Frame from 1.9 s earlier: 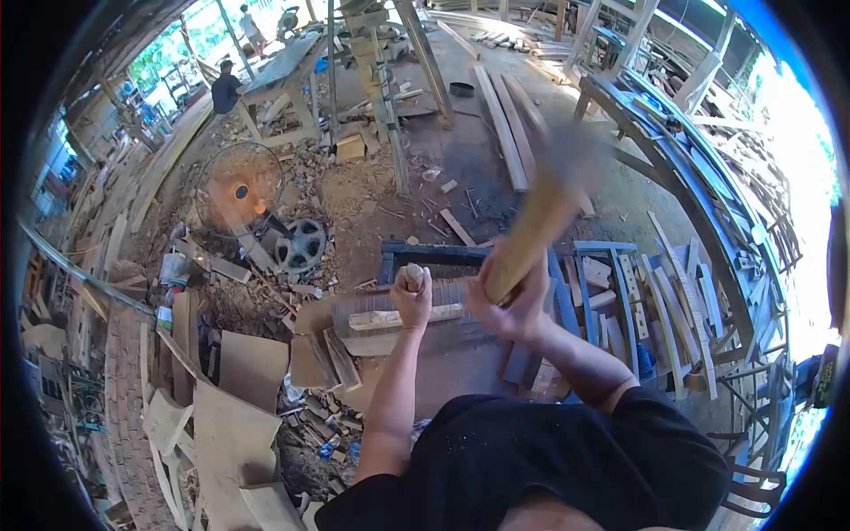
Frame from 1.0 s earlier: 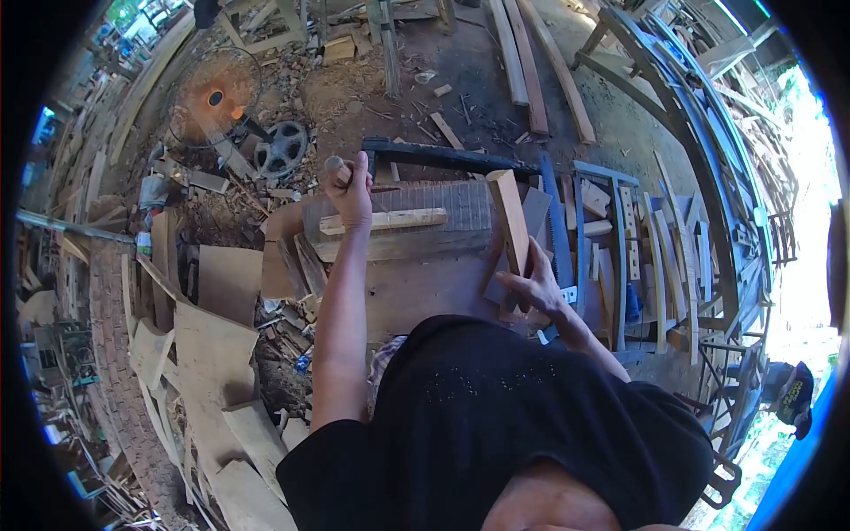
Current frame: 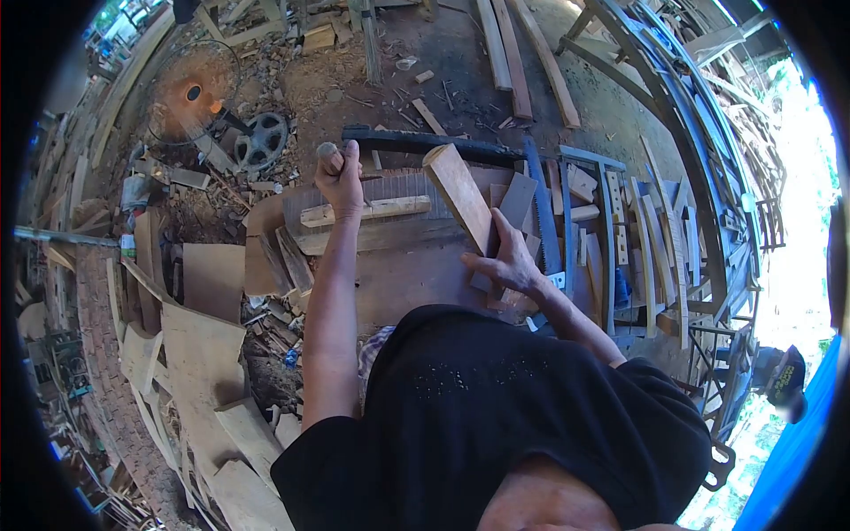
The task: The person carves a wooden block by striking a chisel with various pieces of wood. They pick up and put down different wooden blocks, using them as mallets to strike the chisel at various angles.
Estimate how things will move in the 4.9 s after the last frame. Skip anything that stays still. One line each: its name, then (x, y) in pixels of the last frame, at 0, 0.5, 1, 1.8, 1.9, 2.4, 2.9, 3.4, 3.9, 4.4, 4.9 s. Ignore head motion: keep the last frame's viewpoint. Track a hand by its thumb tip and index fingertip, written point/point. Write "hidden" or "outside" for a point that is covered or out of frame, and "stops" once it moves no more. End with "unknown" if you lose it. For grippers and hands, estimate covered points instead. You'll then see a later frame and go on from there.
wooden-handled chisel: (332, 161) (341, 158) (348, 156) (328, 169) (318, 171) (331, 167) (347, 160) (343, 179) (363, 170) (347, 169) (331, 179)
flat rectangular wooden striking block: (460, 198) (390, 67) (389, 45) (424, 159) (440, 185) (463, 198) (471, 66) (355, 151) (372, 138) (474, 138) (479, 186)
left hand: (352, 142)/(347, 159) (362, 144)/(358, 158) (367, 146)/(362, 144) (353, 150)/(344, 167) (339, 146)/(336, 167) (352, 144)/(347, 163) (367, 145)/(360, 164) (368, 153)/(361, 166) (381, 148)/(374, 160) (369, 153)/(361, 171) (350, 155)/(347, 173)
right hand: (465, 259)/(479, 213) (415, 175)/(441, 112) (368, 158)/(398, 96) (438, 214)/(453, 183) (450, 238)/(464, 215) (469, 249)/(485, 217) (429, 131)/(485, 72) (396, 192)/(403, 148) (419, 195)/(428, 145) (461, 204)/(480, 179) (473, 243)/(488, 227)

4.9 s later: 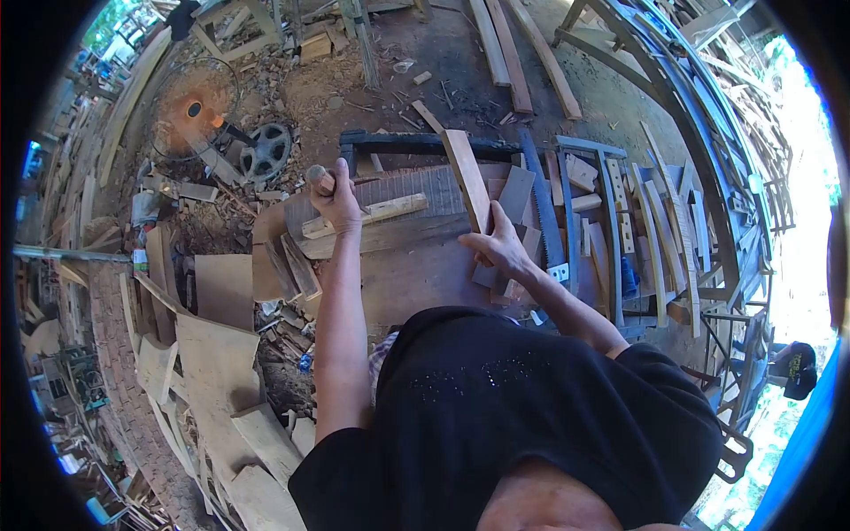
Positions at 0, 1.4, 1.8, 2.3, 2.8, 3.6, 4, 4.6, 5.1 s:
wooden-handled chisel: (323, 183) (333, 174) (346, 176) (315, 186) (325, 187) (333, 185) (328, 185) (322, 185) (317, 172)
flat rectangular wooden striking block: (467, 181) (479, 48) (418, 65) (456, 144) (446, 162) (352, 98) (338, 181) (404, 142) (450, 185)
left hand: (339, 159)/(338, 177) (353, 164)/(349, 175) (365, 167)/(359, 179) (331, 159)/(330, 179) (342, 162)/(339, 181) (349, 165)/(347, 183) (348, 167)/(349, 180) (342, 165)/(334, 181) (335, 148)/(333, 165)
right hand: (464, 237)/(481, 221) (402, 147)/(444, 94) (380, 172)/(411, 108) (449, 222)/(459, 181) (447, 234)/(462, 200) (372, 181)/(389, 128) (395, 202)/(395, 154) (420, 209)/(433, 186) (456, 246)/(469, 217)

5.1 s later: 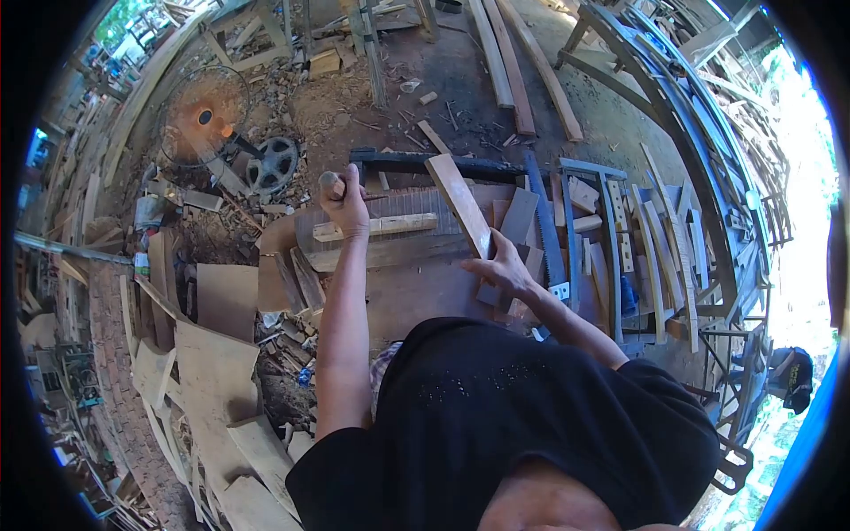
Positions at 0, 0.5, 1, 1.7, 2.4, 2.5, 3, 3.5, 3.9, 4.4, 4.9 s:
wooden-handled chisel: (333, 187) (341, 182) (352, 179) (336, 188) (390, 181) (393, 179) (406, 178) (400, 184) (328, 184) (342, 188) (356, 189)
flat rectangular wooden striking block: (461, 204) (455, 203) (378, 81) (350, 78) (433, 132) (560, 92) (594, 168) (442, 167) (483, 182) (480, 193) (559, 120)
left hand: (351, 165)/(348, 181) (358, 163)/(354, 177) (363, 163)/(363, 176) (355, 173)/(352, 190) (400, 172)/(387, 189) (401, 173)/(390, 182) (412, 177)/(400, 181) (408, 177)/(398, 182) (347, 165)/(344, 185) (361, 172)/(357, 190) (375, 178)/(371, 198)
right hand: (465, 263)/(478, 236) (464, 260)/(474, 238) (390, 182)/(421, 128) (389, 177)/(406, 127) (442, 202)/(460, 170) (484, 152)/(510, 124) (497, 173)/(526, 142) (464, 212)/(470, 189) (471, 237)/(490, 215) (469, 253)/(487, 221) (456, 201)/(482, 158)

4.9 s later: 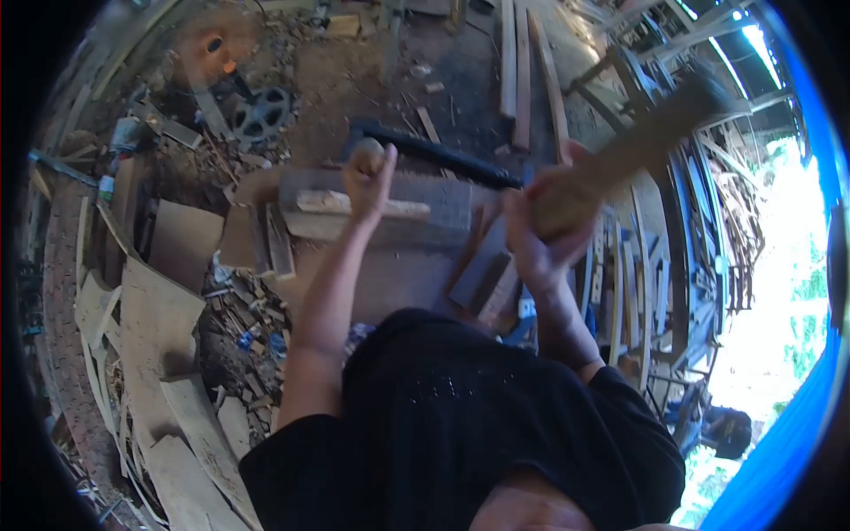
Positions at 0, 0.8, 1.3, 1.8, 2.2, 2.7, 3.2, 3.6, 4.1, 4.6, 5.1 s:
wooden-handled chisel: (369, 157) (385, 172) (400, 182) (416, 187) (344, 133) (379, 204) (386, 203) (339, 154) (342, 160) (359, 171) (362, 173)
flat rectangular wooden striking block: (624, 157) (561, 118) (631, 236) (458, 189) (512, 227) (496, 252) (494, 245) (485, 237) (490, 236) (479, 82) (400, 143)
pale notched wooden workpiece: (364, 206) (364, 206) (364, 206) (364, 206) (364, 206) (360, 208) (360, 226) (409, 211) stops
left hand: (393, 151)/(382, 170) (402, 163)/(386, 177) (414, 172)/(396, 183) (425, 182)/(411, 188) (374, 130)/(367, 142) (367, 215)/(367, 198) (363, 210)/(367, 192) (365, 144)/(356, 162) (365, 142)/(360, 161) (382, 152)/(379, 166) (384, 169)/(369, 167)
right hand: (503, 199)/(538, 166) (483, 210)/(505, 178) (494, 214)/(523, 186) (458, 241)/(466, 220) (489, 271)/(499, 267) (485, 296)/(498, 283) (478, 293)/(494, 278) (468, 286)/(486, 271) (473, 287)/(488, 271) (469, 229)/(508, 171) (440, 214)/(462, 161)

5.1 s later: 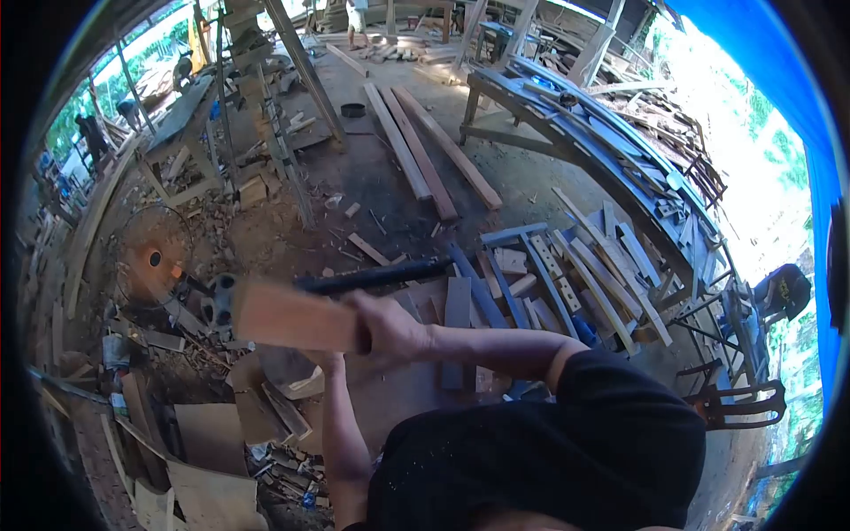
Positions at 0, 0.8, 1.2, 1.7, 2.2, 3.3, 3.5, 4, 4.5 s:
wooden-handled chisel: (308, 335) (312, 337) (304, 342) (284, 336) (280, 336) (305, 336) (304, 335) (282, 338) (284, 336)
flat rectangular wooden striking block: (299, 319) (362, 324) (381, 338) (380, 340) (316, 293) (339, 310) (361, 303) (376, 337) (377, 337)
left hand: (324, 322)/(314, 325) (319, 319)/(322, 330) (309, 319)/(312, 334) (292, 313)/(295, 328) (288, 315)/(292, 328) (314, 317)/(313, 325) (314, 315)/(313, 329) (289, 315)/(293, 330) (292, 313)/(295, 328)
right hand: (354, 351)/(345, 306) (395, 363)/(397, 328) (405, 369)/(411, 339) (408, 373)/(412, 344) (364, 342)/(367, 310) (381, 348)/(379, 317) (393, 347)/(397, 321) (396, 370)/(408, 340) (401, 368)/(408, 342)

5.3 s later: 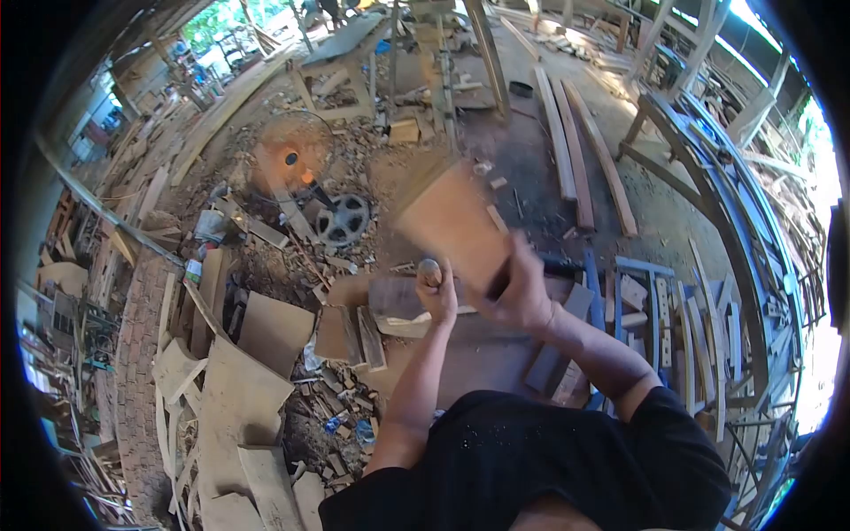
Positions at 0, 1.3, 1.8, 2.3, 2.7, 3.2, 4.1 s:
wooden-handled chisel: (430, 275) (437, 280) (436, 286) (465, 290) (447, 286) (446, 300) (447, 299)
flat rectangular wooden striking block: (456, 228) (477, 269) (493, 305) stops
left hand: (447, 262)/(438, 283) (450, 268)/(440, 285) (451, 272)/(442, 291) (474, 274)/(462, 286) (465, 274)/(453, 293) (462, 288)/(454, 302) (463, 287)/(451, 308)
right hand: (480, 279)/(496, 247) (504, 314)/(513, 289) (500, 338)/(521, 315) (506, 340)/(520, 320) stops

